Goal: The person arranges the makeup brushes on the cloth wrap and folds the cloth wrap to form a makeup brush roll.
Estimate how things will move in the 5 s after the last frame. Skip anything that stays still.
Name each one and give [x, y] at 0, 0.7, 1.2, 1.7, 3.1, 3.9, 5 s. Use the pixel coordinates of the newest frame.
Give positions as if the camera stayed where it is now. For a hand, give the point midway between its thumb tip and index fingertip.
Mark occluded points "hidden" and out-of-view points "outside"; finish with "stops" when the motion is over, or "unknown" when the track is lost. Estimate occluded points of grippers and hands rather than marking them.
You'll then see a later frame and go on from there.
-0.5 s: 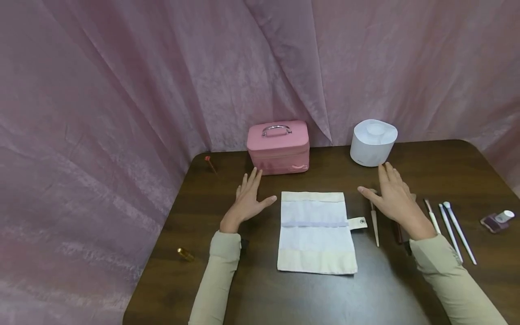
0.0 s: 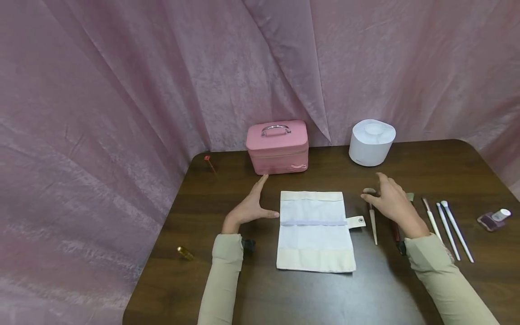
beige-handled makeup brush: [372, 217] [372, 217] [372, 218] [370, 210] [343, 188] [316, 184] [291, 197]
left hand: [271, 192] [284, 209] [286, 217] stops
right hand: [367, 183] [368, 191] [367, 193] [366, 186] [342, 172] [318, 167] [291, 182]

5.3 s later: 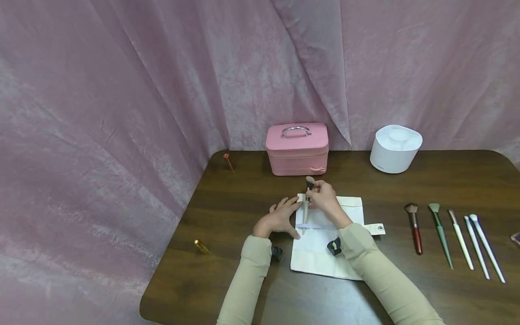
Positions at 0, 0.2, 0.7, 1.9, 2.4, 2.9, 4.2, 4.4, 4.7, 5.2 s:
beige-handled makeup brush: [306, 206] [305, 208] [304, 213] [304, 229] stops
right hand: [307, 189] [304, 191] [302, 197] [305, 212] [305, 218] [308, 209] [390, 195] [400, 199] [410, 210] [410, 216]

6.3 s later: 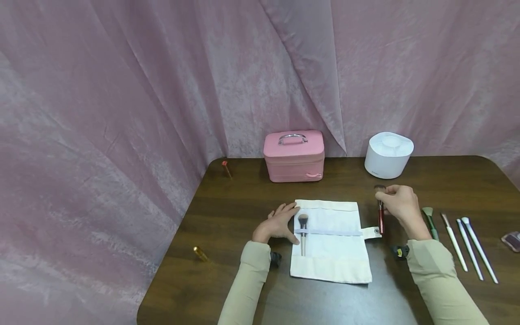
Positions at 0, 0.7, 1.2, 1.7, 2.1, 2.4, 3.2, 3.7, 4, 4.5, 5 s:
red-handled makeup brush: [381, 210] [350, 197] [328, 196] [320, 208] [319, 216] [318, 221] [316, 232] [316, 236] stops
right hand: [378, 194] [352, 183] [330, 185] [321, 193] [318, 201] [317, 205] [314, 217] [314, 222] [318, 218] [336, 201] [374, 197]

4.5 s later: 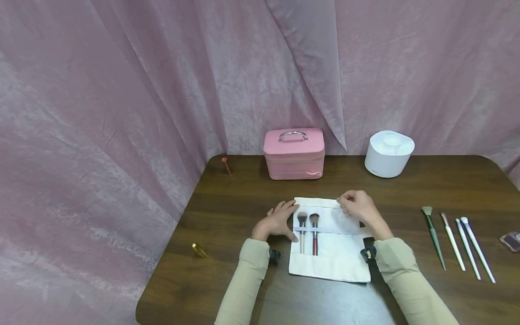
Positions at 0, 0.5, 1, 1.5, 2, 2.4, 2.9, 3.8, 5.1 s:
green makeup brush: [435, 237] [435, 237] [435, 237] [436, 238] [429, 234] [418, 218] [401, 202] [363, 190] [332, 216]
right hand: [335, 200] [374, 196] [410, 204] [428, 219] [422, 220] [412, 202] [402, 187] [367, 177] [330, 198]

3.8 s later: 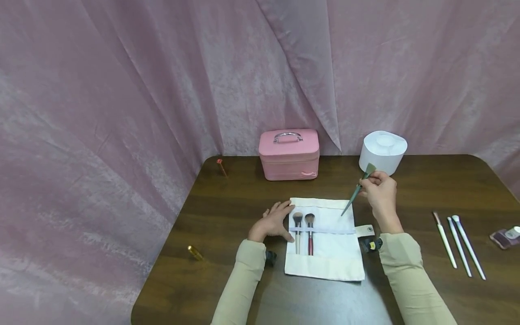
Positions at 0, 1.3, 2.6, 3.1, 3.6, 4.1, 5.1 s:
green makeup brush: [357, 190] [327, 215] [325, 232] [324, 236] stops
right hand: [361, 178] [325, 199] [321, 214] [322, 219] [322, 221] [332, 207] [397, 202]

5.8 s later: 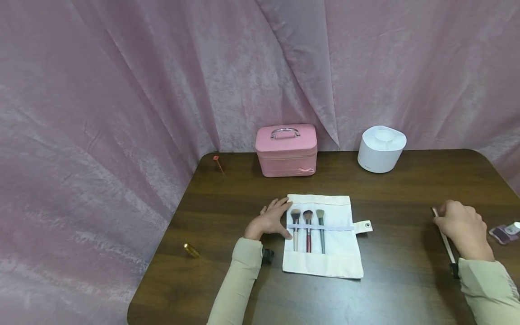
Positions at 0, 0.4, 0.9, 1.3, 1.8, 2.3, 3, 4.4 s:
slim cream makeup brush with pink ferrule: [444, 237] [436, 232] [427, 225] [420, 220] [400, 217] [377, 211] [347, 199] [331, 220]

